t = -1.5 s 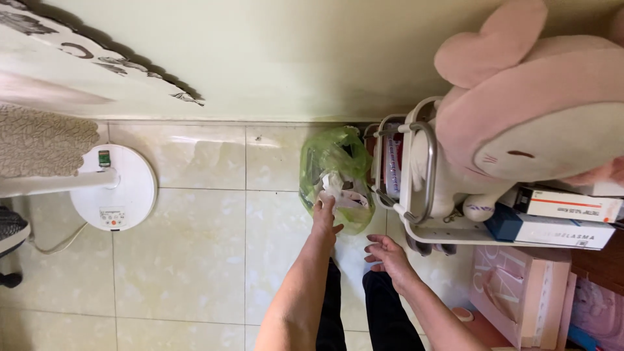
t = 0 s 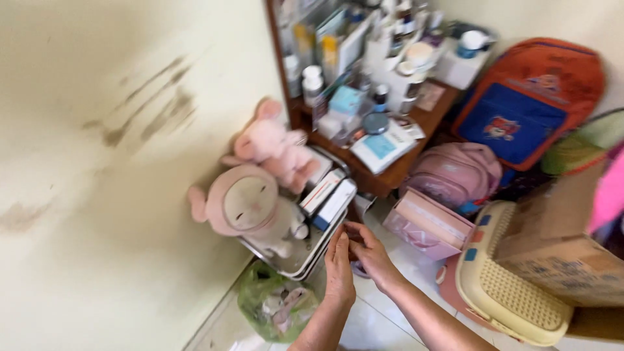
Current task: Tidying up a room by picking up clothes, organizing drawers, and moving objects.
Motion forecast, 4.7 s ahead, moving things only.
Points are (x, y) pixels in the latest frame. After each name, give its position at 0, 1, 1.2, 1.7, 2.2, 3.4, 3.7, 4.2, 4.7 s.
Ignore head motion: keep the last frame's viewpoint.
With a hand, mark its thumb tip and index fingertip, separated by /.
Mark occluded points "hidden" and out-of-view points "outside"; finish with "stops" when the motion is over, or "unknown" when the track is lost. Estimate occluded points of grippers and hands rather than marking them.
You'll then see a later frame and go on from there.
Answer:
left hand: (340, 237)/(343, 226) outside outside outside outside outside outside outside outside
right hand: (348, 239)/(345, 226) outside outside outside outside outside outside outside outside

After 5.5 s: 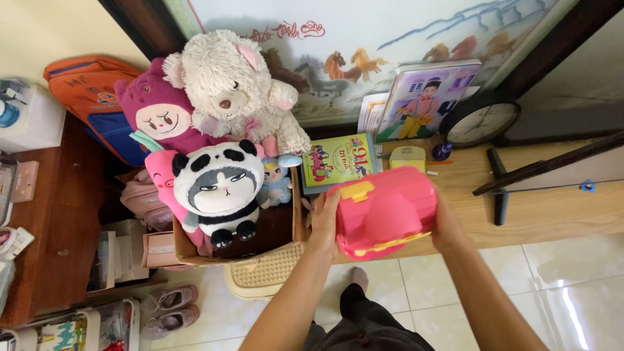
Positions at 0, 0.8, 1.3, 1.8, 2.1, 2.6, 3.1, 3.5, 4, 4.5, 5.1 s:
pink toy claw machine: (385, 213) (346, 128) (342, 128) stops
small pink plush bunny: (308, 213) (308, 213) (308, 213) (323, 200) (313, 207) (308, 225) (335, 229) (363, 236) (396, 252) (359, 243) (349, 234)
left hand: (335, 192)/(336, 189) (295, 94)/(296, 103) (283, 119)/(283, 119) (301, 213)/(307, 209) (310, 251)/(314, 245) (327, 235)/(317, 217) (329, 206)/(337, 206) (358, 209)/(370, 213) (386, 239)/(376, 227) (367, 234)/(368, 224) (347, 233)/(342, 225)
right hand: (435, 184)/(419, 186) (388, 91)/(372, 100) (392, 141)/(384, 145) (315, 219)/(324, 197) (329, 212)/(333, 209) (348, 225)/(351, 210) (375, 225)/(386, 202) (408, 239)/(422, 219) (403, 249)/(412, 229) (381, 239)/(393, 213) (371, 238)/(381, 203)

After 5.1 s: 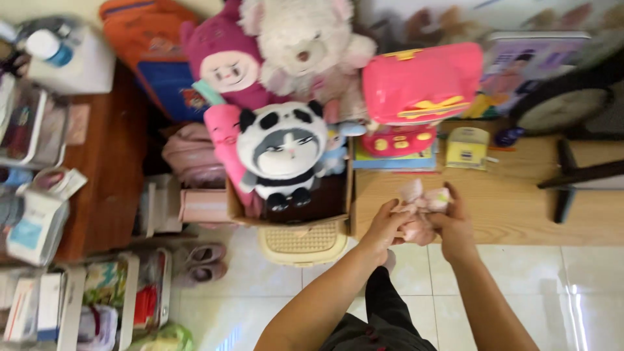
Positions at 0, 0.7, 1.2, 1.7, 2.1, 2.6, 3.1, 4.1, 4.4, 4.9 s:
small pink plush bunny: (420, 212) (328, 189) (332, 186) (333, 179) (335, 174) stops
panda-costume cat plush: (282, 153) (282, 153) (282, 153) (282, 153) (282, 153) (282, 153) (282, 153) (292, 169) (287, 153) (284, 159)
left hand: (409, 211)/(402, 202) (326, 198)/(330, 187) (329, 198)/(317, 178) (323, 197)/(313, 178) (321, 196)/(312, 178) (354, 221)/(342, 201) (414, 256)/(408, 232) (274, 185)/(244, 167) (271, 155)/(251, 150) (324, 215)/(294, 194)
right hand: (431, 218)/(445, 184) (337, 187)/(344, 164) (340, 185)/(348, 166) (339, 181)/(347, 156) (346, 162)/(351, 153) (371, 211)/(376, 194) (418, 265)/(417, 248) (301, 183)/(325, 143) (288, 167)/(287, 136) (344, 242)/(359, 210)

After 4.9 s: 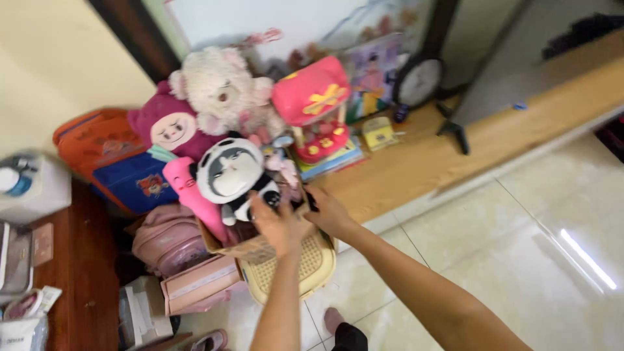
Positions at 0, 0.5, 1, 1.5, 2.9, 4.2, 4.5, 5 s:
left hand: (283, 203)/(253, 196) (559, 324)/(543, 298) outside outside outside outside outside outside
right hand: (307, 216)/(307, 186) (560, 334)/(562, 306) outside outside outside outside outside outside

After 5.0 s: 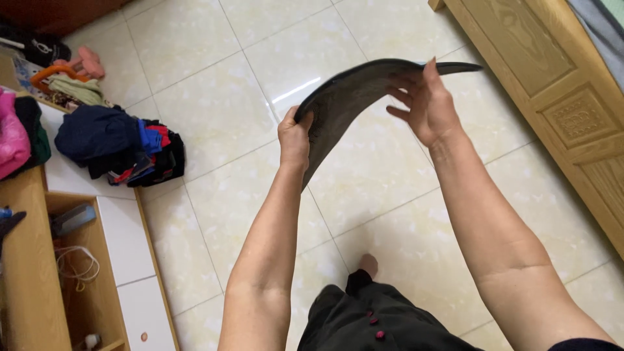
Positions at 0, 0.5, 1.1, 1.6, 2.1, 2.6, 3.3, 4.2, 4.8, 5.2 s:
corgi welcome mat: (351, 102) (293, 48) (248, 30) outside outside outside outside outside outside outside
left hand: (311, 111)/(314, 107) (250, 53)/(255, 44) (176, 51)/(184, 47) (195, 17)/(201, 15) outside outside outside outside outside outside
right hand: (431, 62)/(398, 71) (361, 144)/(363, 169) (330, 27)/(331, 15) outside outside outside outside outside outside outside

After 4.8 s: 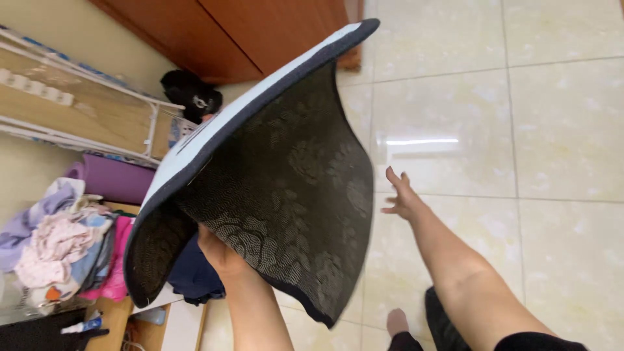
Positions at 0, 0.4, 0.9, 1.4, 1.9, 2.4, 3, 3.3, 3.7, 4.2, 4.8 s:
corgi welcome mat: (268, 180) (261, 189) (302, 179) (352, 143) (397, 113) (401, 112) (322, 10) outside outside outside outside
left hand: (207, 210)/(220, 189) (190, 223)/(209, 207) (255, 191)/(262, 178) (316, 157)/(318, 151) (378, 142)/(361, 125) (383, 104)/(392, 86) (272, 16)/(273, 17) outside outside outside outside
right hand: (387, 173)/(403, 173) (421, 176)/(414, 186) (386, 199)/(396, 191) (359, 171)/(356, 130) (405, 109)/(399, 102) (457, 53)/(455, 55) (425, 106)/(426, 121) (384, 99)/(395, 95) outside outside outside

